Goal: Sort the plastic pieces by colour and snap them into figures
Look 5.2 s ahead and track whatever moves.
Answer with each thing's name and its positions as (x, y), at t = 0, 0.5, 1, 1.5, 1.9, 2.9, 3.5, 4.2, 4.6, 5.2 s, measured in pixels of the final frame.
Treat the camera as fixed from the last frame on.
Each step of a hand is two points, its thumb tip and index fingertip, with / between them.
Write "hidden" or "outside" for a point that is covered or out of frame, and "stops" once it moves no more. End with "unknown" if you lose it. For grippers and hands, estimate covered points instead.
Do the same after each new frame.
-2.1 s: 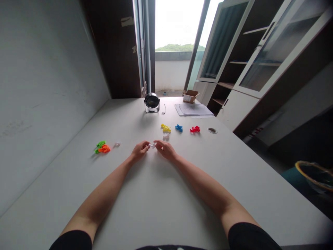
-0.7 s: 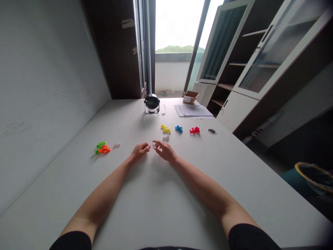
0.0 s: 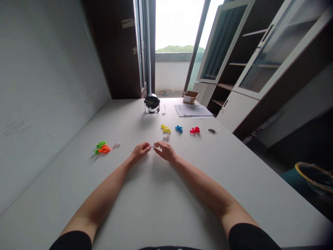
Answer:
small white plastic piece: (152, 147) (151, 147) (149, 148) (152, 146) (156, 149) (153, 148) (152, 146) (155, 143) (165, 137) (165, 136)
left hand: (151, 148)/(150, 150) (150, 147)/(151, 147) (148, 146)/(148, 150) (149, 145)/(151, 147) (152, 150)/(153, 149) (151, 149)/(152, 145) (150, 147)/(152, 147) (149, 148)/(153, 143) (149, 149)/(153, 145) (151, 149)/(154, 148)
right hand: (155, 149)/(154, 147) (154, 150)/(156, 151) (154, 151)/(150, 147) (159, 143)/(157, 144) (161, 144)/(159, 145) (154, 148)/(153, 149) (154, 147)/(153, 144) (157, 145)/(158, 145) (167, 138)/(167, 137) (167, 138)/(167, 137)

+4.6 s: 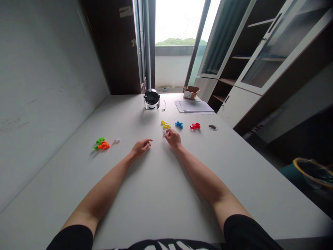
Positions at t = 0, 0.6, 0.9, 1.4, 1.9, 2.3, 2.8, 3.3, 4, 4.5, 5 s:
small white plastic piece: (117, 141) (117, 141) (117, 141) (117, 141) (125, 139) (131, 138) (142, 143) (149, 146) (152, 144) stops
left hand: (149, 145)/(153, 141) (150, 145)/(153, 144) (150, 145)/(153, 144) (148, 144)/(151, 143) (126, 136)/(126, 134) (128, 140)/(131, 135) (142, 143)/(143, 139) (148, 147)/(149, 143) (150, 147)/(151, 144) (151, 146)/(152, 140) (152, 145)/(152, 143)
right hand: (167, 135)/(167, 133) (167, 134)/(167, 133) (168, 134)/(167, 132) (172, 133)/(171, 133) (171, 133)/(170, 131) (172, 131)/(171, 129) (165, 135)/(163, 135) (155, 146)/(153, 143) (154, 146)/(156, 146) (155, 143)/(157, 147) (155, 144)/(155, 143)

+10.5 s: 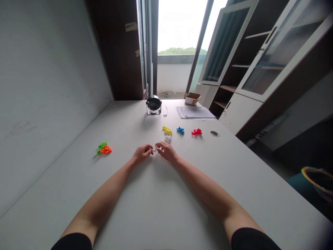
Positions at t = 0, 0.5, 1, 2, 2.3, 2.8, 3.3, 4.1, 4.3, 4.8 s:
small white plastic piece: (155, 149) (154, 148) (158, 146) (169, 137) (169, 137) (169, 137) hidden hidden hidden hidden
pile of green and orange plastic pieces: (105, 149) (105, 149) (105, 149) (105, 149) (105, 149) (105, 149) (105, 149) (107, 146) (116, 143) (128, 140)
left hand: (152, 151)/(154, 150) (152, 151)/(154, 146) (151, 151)/(154, 146) (152, 151)/(154, 149) (152, 151)/(154, 150) (152, 151)/(154, 151) (135, 140)/(137, 140) (120, 144)/(118, 142) (127, 144)/(126, 141) (145, 140)/(146, 135)
right hand: (158, 150)/(156, 147) (158, 149)/(157, 148) (160, 146)/(162, 145) (172, 136)/(174, 137) (171, 137)/(173, 137) (172, 137)/(173, 137) (168, 140)/(167, 141) (164, 144)/(163, 144) stops

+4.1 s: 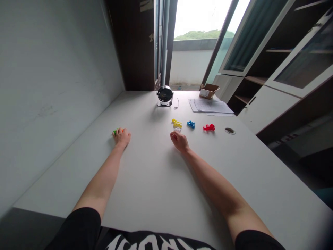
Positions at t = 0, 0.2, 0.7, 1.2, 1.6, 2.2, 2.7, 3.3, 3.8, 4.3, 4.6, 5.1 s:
pile of green and orange plastic pieces: (118, 133) (125, 131) (137, 129) (148, 127) stops
orange plastic piece: hidden hidden hidden hidden hidden (157, 133) (169, 137) stops
left hand: (130, 133)/(128, 131) (136, 133)/(135, 130) (154, 131)/(155, 126) (149, 132)/(148, 130) (154, 133)/(152, 130) (158, 136)/(159, 133) (169, 137)/(170, 138) (168, 137)/(169, 136) (169, 140)/(169, 139) (168, 137)/(169, 137) (168, 139)/(169, 136) (167, 137)/(168, 139)

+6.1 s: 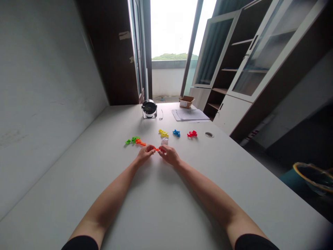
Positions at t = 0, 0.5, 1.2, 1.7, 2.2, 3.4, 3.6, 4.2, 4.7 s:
orange plastic piece: (157, 149) (157, 150) (157, 150) (159, 147) (177, 141) stops
orange plastic piece: (143, 144) (143, 144) (143, 144) (143, 144) (143, 144) (143, 144) (143, 144) (152, 164) (154, 161)
left hand: (156, 151)/(156, 150) (155, 150)/(155, 153) (156, 149)/(156, 154) (153, 147)/(154, 150) (139, 148)/(143, 143) (151, 154)/(155, 152) (152, 157)/(158, 154) (152, 162)/(158, 159) (151, 158)/(159, 159)
right hand: (159, 152)/(159, 151) (160, 151)/(159, 150) (159, 152)/(158, 146) (162, 149)/(161, 145) (177, 142)/(179, 141) (159, 154)/(158, 150) (162, 150)/(161, 149) stops

